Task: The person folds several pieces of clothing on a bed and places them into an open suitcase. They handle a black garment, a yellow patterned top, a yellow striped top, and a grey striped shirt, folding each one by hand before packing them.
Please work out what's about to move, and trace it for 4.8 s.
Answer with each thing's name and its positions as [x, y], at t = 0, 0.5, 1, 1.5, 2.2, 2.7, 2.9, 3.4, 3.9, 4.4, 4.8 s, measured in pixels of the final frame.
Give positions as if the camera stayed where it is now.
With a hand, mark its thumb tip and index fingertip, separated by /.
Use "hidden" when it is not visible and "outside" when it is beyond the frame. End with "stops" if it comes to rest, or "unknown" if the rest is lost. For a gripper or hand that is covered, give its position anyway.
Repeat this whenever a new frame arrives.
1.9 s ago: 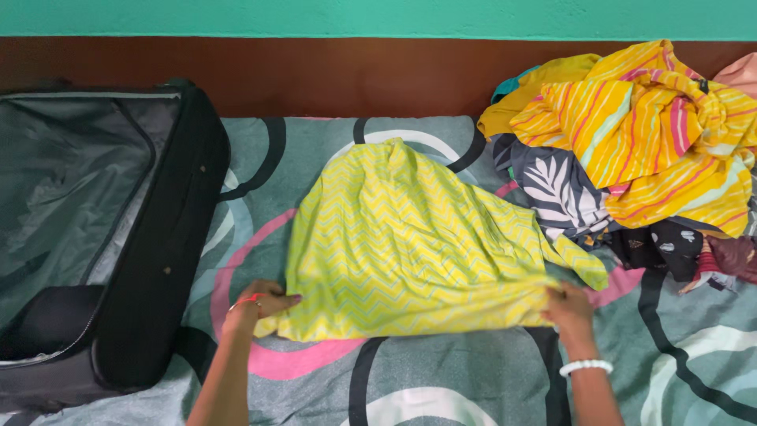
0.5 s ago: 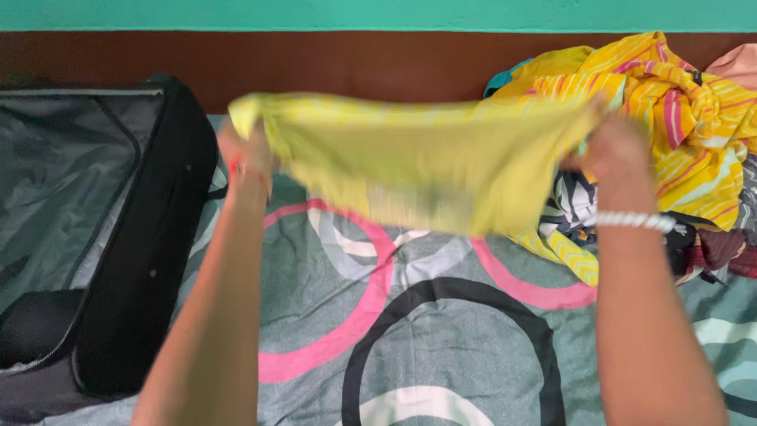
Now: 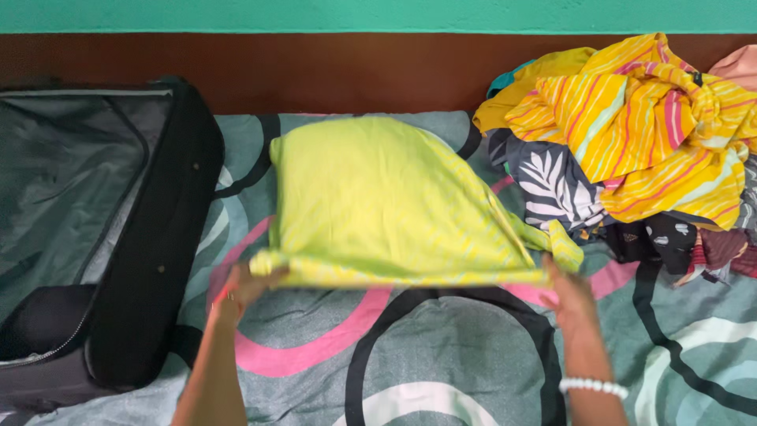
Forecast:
yellow zigzag-patterned top: [390, 213] [392, 243] [394, 225] [396, 213] [419, 218] [450, 175] [518, 174] [421, 97] [405, 239] [405, 279] [413, 280]
left hand: [285, 271]/[269, 256] [270, 301]/[276, 303] [328, 212]/[310, 203] [420, 227]/[410, 210] [407, 193]/[401, 166] [349, 89]/[347, 92] [314, 21]/[329, 19] outside [355, 336]/[354, 302] [371, 352]/[350, 350] [375, 236]/[359, 225]
right hand: [545, 261]/[547, 266] [511, 287]/[508, 289] [463, 205]/[477, 193] [407, 243]/[417, 216] [418, 247]/[443, 223] [581, 121]/[590, 103] [641, 14]/[634, 12] outside [478, 329]/[481, 325] [497, 363]/[490, 358] [451, 241]/[456, 221]

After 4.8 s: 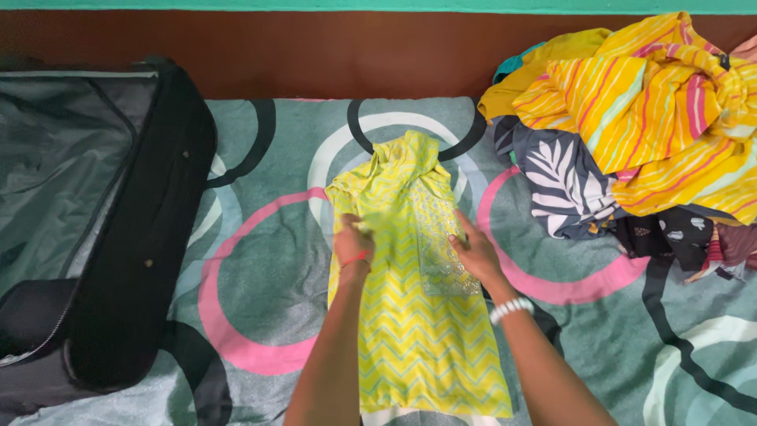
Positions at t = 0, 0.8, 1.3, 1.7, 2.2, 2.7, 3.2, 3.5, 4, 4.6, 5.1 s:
yellow zigzag-patterned top: [412, 278] [404, 273] [407, 279] [398, 278] [412, 284] [410, 253] [436, 190] [423, 270] [412, 290] [414, 289] [414, 273]
left hand: [372, 232]/[355, 221] [345, 266]/[334, 251] [335, 240]/[339, 234] [328, 254]/[323, 249] [381, 246]/[348, 245] [343, 174]/[363, 181] [329, 123]/[317, 173] [339, 151]/[337, 183] [356, 249]/[332, 257] [356, 255]/[329, 254] [375, 257]/[364, 219]
right hand: [451, 238]/[457, 217] [393, 300]/[402, 284] [336, 398]/[333, 395] [327, 417]/[323, 408] [439, 243]/[457, 243] [468, 192]/[462, 182] [547, 150]/[545, 143] [512, 174]/[508, 174] [471, 251]/[473, 262] [454, 266]/[454, 266] [462, 246]/[461, 223]

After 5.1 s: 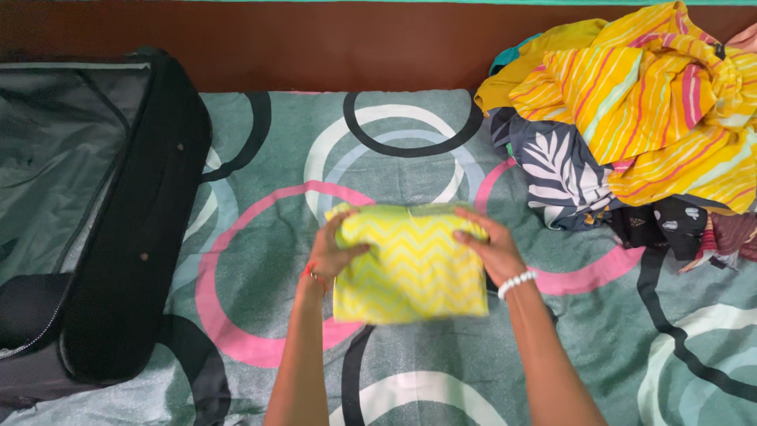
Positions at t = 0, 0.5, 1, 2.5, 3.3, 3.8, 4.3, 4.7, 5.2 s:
yellow zigzag-patterned top: [409, 264] [406, 273] [415, 279] [410, 285] [411, 286] [412, 287] [361, 243] [128, 179] [91, 223]
left hand: [371, 247]/[360, 211] [360, 314]/[353, 281] [360, 241]/[337, 220] [397, 270]/[368, 243] [366, 259]/[331, 277] [366, 262]/[346, 263] [306, 213]/[315, 207] [22, 179]/[72, 180] [33, 203]/[25, 234]
right hand: [457, 237]/[456, 214] [469, 277]/[460, 281] [459, 244]/[478, 239] [509, 307]/[521, 318] [486, 272]/[483, 277] [457, 278]/[452, 282] [422, 238]/[414, 235] [180, 145]/[182, 148] [103, 196]/[121, 194]

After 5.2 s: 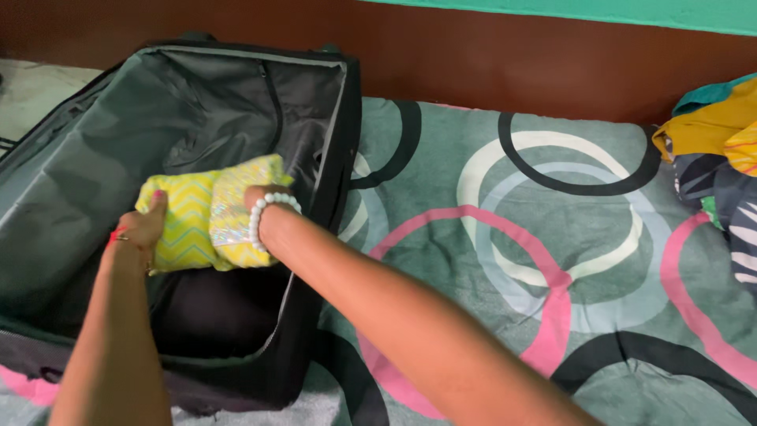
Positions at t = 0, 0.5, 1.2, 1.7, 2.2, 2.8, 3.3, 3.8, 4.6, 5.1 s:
yellow zigzag-patterned top: [213, 215] [250, 220] [239, 226] [210, 237] stops
yellow-orange striped top: [744, 148] [744, 148] [744, 148] [744, 148] [744, 148] outside outside [589, 272] [524, 254] [491, 227]
left hand: [165, 189]/[148, 218] [243, 200]/[203, 171] [296, 235]/[273, 190] [318, 141]/[288, 128] [600, 303]/[576, 268] [657, 320]/[616, 291] [717, 195]/[698, 220] [581, 205]/[569, 198] [508, 240]/[494, 243] [441, 84]/[444, 56]
right hand: [241, 192]/[252, 191] [262, 224]/[278, 202] [250, 293]/[261, 266] [330, 293]/[328, 242] [579, 297]/[582, 271] outside [670, 264]/[656, 257] [632, 339]/[596, 322] outside outside/[744, 271]

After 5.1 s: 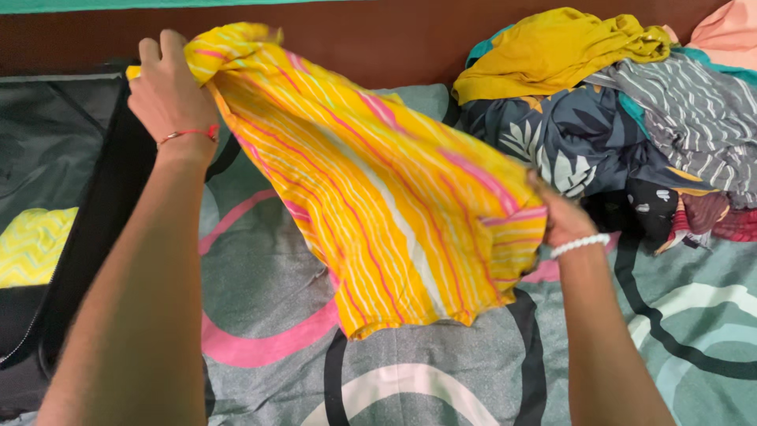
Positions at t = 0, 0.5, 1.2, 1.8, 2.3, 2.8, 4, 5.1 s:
yellow-orange striped top: [378, 201] [392, 235] [382, 216] [389, 214] [388, 211] [371, 223] [377, 224] [382, 199]
left hand: [200, 80]/[184, 57] [317, 200]/[296, 207] [284, 164]/[270, 158] [293, 181]/[309, 181] [287, 209]/[287, 221] [298, 254]/[307, 261] [263, 280]/[264, 284] [75, 205]/[108, 197]
right hand: [535, 179]/[523, 196] [491, 222]/[504, 203] [479, 241]/[466, 235] [502, 181]/[478, 178] [508, 162]/[502, 159] [458, 248]/[447, 245] [504, 243]/[495, 249] [721, 198]/[687, 200]

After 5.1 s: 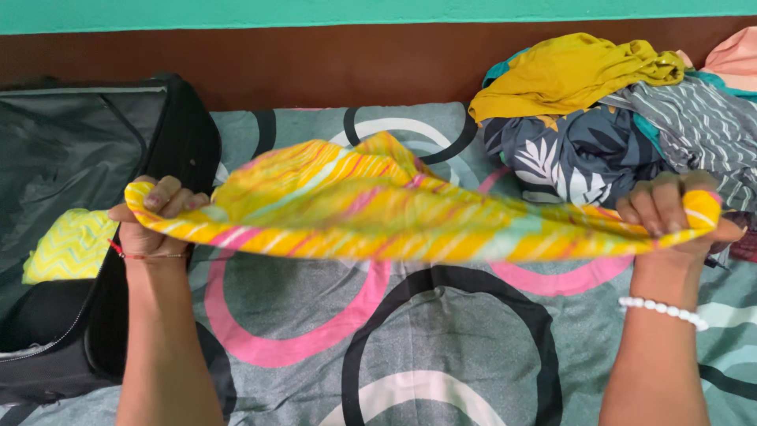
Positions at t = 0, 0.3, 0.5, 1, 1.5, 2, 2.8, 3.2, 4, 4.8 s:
yellow-orange striped top: [396, 207] [402, 222] [402, 186] [390, 217] [372, 230] [413, 187] [412, 132] [393, 58] [402, 243] [405, 250]
left hand: [121, 203]/[149, 197] [237, 138]/[241, 142] [321, 143]/[315, 143] [401, 196]/[398, 180] [344, 237]/[338, 223] [256, 149]/[272, 108] [265, 11]/outside outside [332, 354]/[340, 355] [339, 246]/[330, 251]
right hand: [731, 211]/[697, 212] [569, 126]/[560, 125] [501, 144]/[501, 141] [441, 182]/[440, 161] [446, 222]/[450, 190] [622, 204]/[600, 134] [615, 6]/[567, 25] outside [486, 359]/[484, 353] [455, 241]/[467, 234]

